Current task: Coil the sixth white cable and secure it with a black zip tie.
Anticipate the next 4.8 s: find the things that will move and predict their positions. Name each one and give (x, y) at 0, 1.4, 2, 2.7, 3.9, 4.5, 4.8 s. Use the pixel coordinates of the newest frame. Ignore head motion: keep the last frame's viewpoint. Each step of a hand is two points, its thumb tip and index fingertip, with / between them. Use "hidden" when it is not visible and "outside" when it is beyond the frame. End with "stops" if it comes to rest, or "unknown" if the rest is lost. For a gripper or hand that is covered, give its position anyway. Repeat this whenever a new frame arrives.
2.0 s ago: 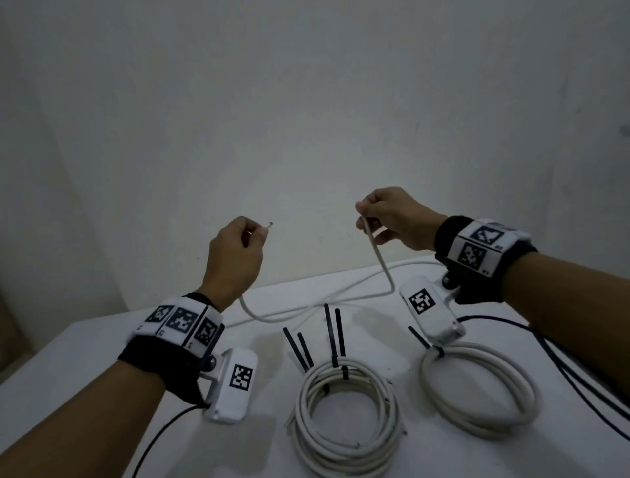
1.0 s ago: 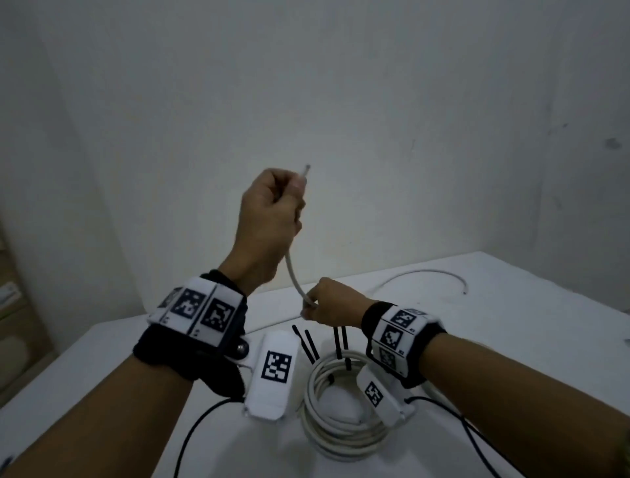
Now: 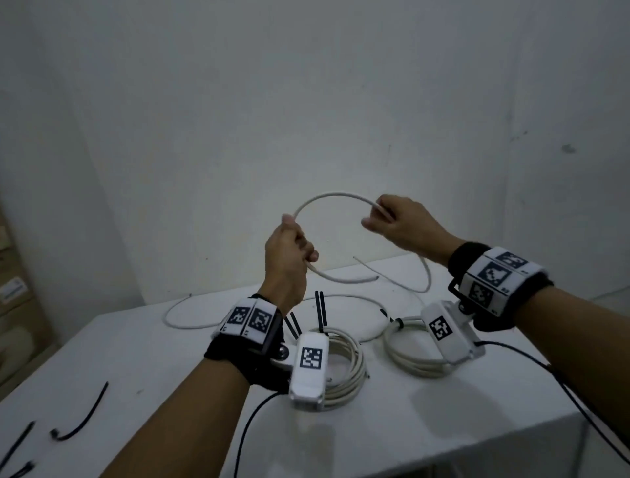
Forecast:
white cable: (345, 195) (310, 268) (312, 288) (305, 323) (337, 334) (332, 318) (334, 306)
left hand: (287, 214)/(301, 233) (311, 269)/(325, 271) (284, 284)/(290, 287) (260, 296)/(261, 303) (320, 299)/(335, 324) (311, 293)/(305, 278) (305, 253)/(290, 234)
right hand: (363, 217)/(375, 224) (315, 290)/(312, 288) (319, 322)/(321, 317) (386, 335)/(381, 333) (338, 307)/(327, 305) (341, 281)/(335, 279) (332, 266)/(325, 266)

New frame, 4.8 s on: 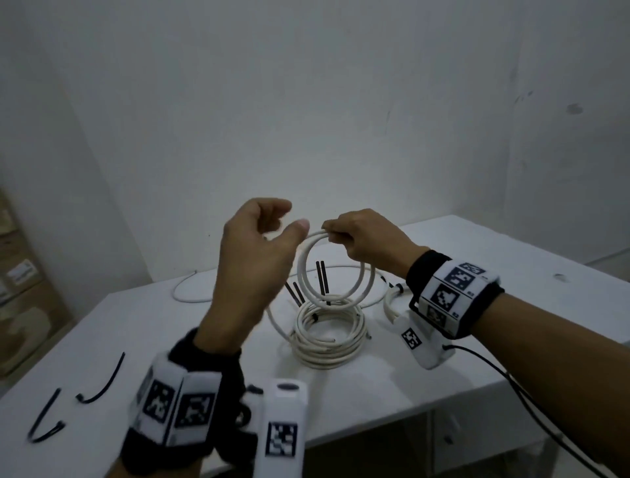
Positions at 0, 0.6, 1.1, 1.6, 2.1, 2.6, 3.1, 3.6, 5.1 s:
white cable: (335, 271) (323, 281) (287, 252) (302, 282) (305, 285) (313, 306) (315, 316) (305, 304) (300, 319)
left hand: (303, 216)/(288, 199) (298, 232)/(294, 240) (246, 229)/(244, 238) (263, 258)/(258, 269) (266, 268)/(262, 278) (282, 289)/(276, 294) (292, 310)/(289, 307) (325, 334)/(322, 328) (293, 308)/(303, 313)
right hand: (331, 232)/(325, 233) (306, 242)/(304, 235) (326, 291)/(337, 304) (330, 288)/(316, 281) (333, 281)/(318, 271) (324, 259)/(324, 267) (313, 303)/(309, 284) (304, 279)/(322, 292) (308, 294)/(296, 297)

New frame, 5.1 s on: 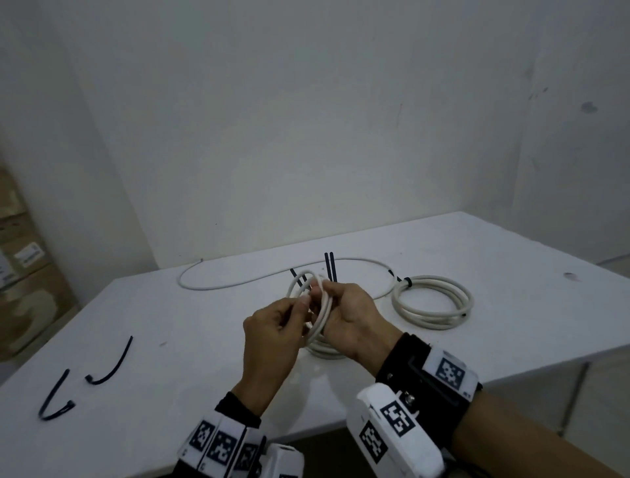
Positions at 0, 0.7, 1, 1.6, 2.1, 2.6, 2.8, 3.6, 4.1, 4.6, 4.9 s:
white cable: (313, 307) (281, 326) (283, 325) (290, 329) (297, 349) (290, 372) (276, 373) (107, 405) (67, 409) (151, 392) (243, 363)
black zip tie: (116, 366) (116, 366) (116, 366) (116, 366) (116, 366) (116, 366) (116, 366) (116, 366) (92, 377) (215, 354) (284, 281)
left hand: (306, 296)/(316, 302) (263, 304)/(284, 316) (250, 288)/(273, 301) (258, 296)/(285, 313) (266, 298)/(273, 334) (264, 303)/(280, 346) (253, 317)/(276, 336) (88, 353)/(68, 378) (43, 362)/(24, 385) (132, 340)/(112, 364) (224, 311)/(213, 334)
right hand: (320, 284)/(310, 286) (291, 291)/(280, 307) (285, 311)/(286, 278) (310, 281)/(323, 292) (289, 296)/(279, 297) (276, 325)/(279, 322) (263, 327)/(267, 325) (149, 320)/(143, 327) (121, 367)/(121, 365) (220, 338)/(230, 339) (300, 302)/(299, 290)

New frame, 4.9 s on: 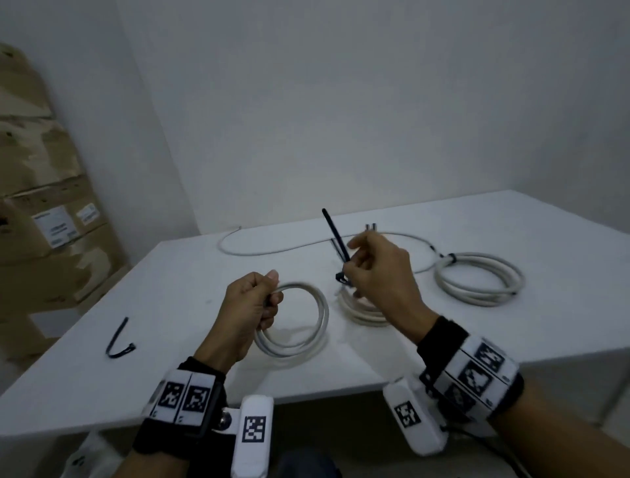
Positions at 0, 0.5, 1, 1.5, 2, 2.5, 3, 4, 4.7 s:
white cable: (292, 320) (370, 306) (375, 304) (395, 301) (407, 296) (406, 300) (397, 317) (414, 331) (432, 329)
black zip tie: (338, 243) (398, 290) (404, 279) (424, 261) (433, 262) (431, 266) (424, 276) (438, 254) (431, 251)
left hand: (274, 270)/(265, 290) (381, 250)/(374, 265) (383, 249)/(378, 261) (406, 260)/(406, 271) (418, 264)/(428, 275) (417, 268)/(429, 278) (418, 271)/(425, 284) (433, 277)/(428, 282) (446, 268)/(439, 278)
right hand: (350, 266)/(350, 254) (394, 288)/(392, 291) (406, 279)/(400, 274) (427, 261)/(425, 271) (434, 260)/(429, 273) (432, 265)/(428, 280) (422, 271)/(425, 269) (437, 217)/(441, 228) (419, 236)/(427, 245)

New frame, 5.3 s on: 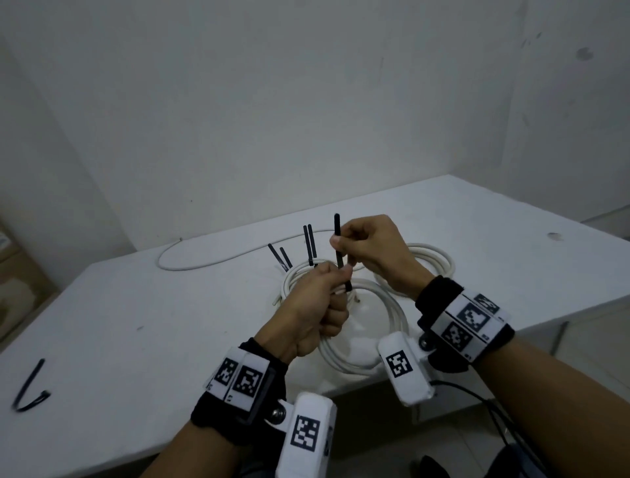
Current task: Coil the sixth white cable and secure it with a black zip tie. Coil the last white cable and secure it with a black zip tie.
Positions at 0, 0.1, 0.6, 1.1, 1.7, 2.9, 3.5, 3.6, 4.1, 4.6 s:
white cable: (362, 327) (356, 320) (337, 320) (313, 276) (315, 279) stops
white cable: (266, 246) (266, 246) (266, 246) (266, 246) (266, 246) (307, 213) (318, 99) (318, 127) (325, 249) (311, 206)
black zip tie: (341, 256) (326, 243) (302, 257) (285, 231) (292, 249) stops
left hand: (349, 266)/(333, 280) (338, 256)/(323, 273) (311, 267)/(327, 282) (291, 272)/(296, 259) (298, 275)/(286, 283) (237, 245)/(234, 250) (267, 149)/(277, 149) (270, 150)/(278, 147) (274, 185)/(276, 194) (216, 206)/(226, 208)
right hand: (332, 240)/(339, 252) (335, 229)/(333, 239) (351, 291)/(351, 286) (325, 252)/(329, 253) (322, 262)/(336, 261) (358, 189)/(350, 188) (371, 111)/(365, 94) (353, 145)/(351, 130) (303, 195)/(311, 156) (341, 152)/(346, 174)

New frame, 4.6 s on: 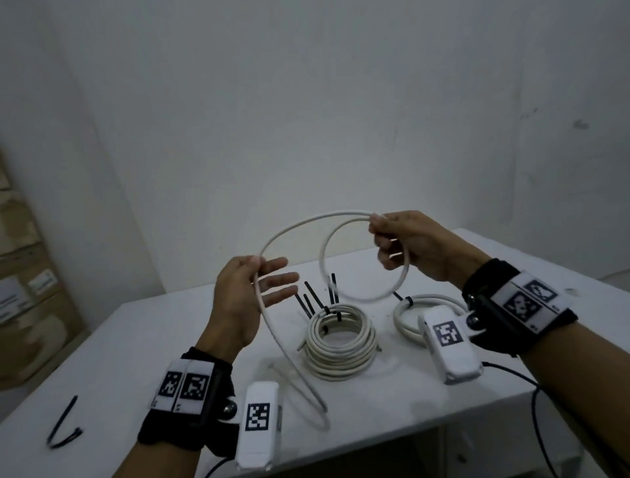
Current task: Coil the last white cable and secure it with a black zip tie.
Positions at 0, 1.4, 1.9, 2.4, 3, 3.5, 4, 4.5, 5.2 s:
white cable: (340, 258) (336, 279) (309, 253) (296, 285) (319, 309) (327, 319) (328, 316) (345, 312) (317, 270)
left hand: (260, 257)/(268, 259) (310, 242)/(304, 253) (269, 233)/(266, 244) (252, 251)/(246, 265) (281, 278)/(273, 292) (299, 279)/(296, 294) (304, 279)/(299, 294) (318, 256)/(337, 283) (272, 244)/(291, 251)
right hand: (368, 215)/(372, 233) (335, 230)/(335, 248) (339, 313)/(351, 360) (338, 294)/(354, 264) (360, 248)/(342, 243) (349, 272)/(328, 275) (334, 271)/(321, 273) (333, 259)/(322, 260) (359, 308)/(364, 311)

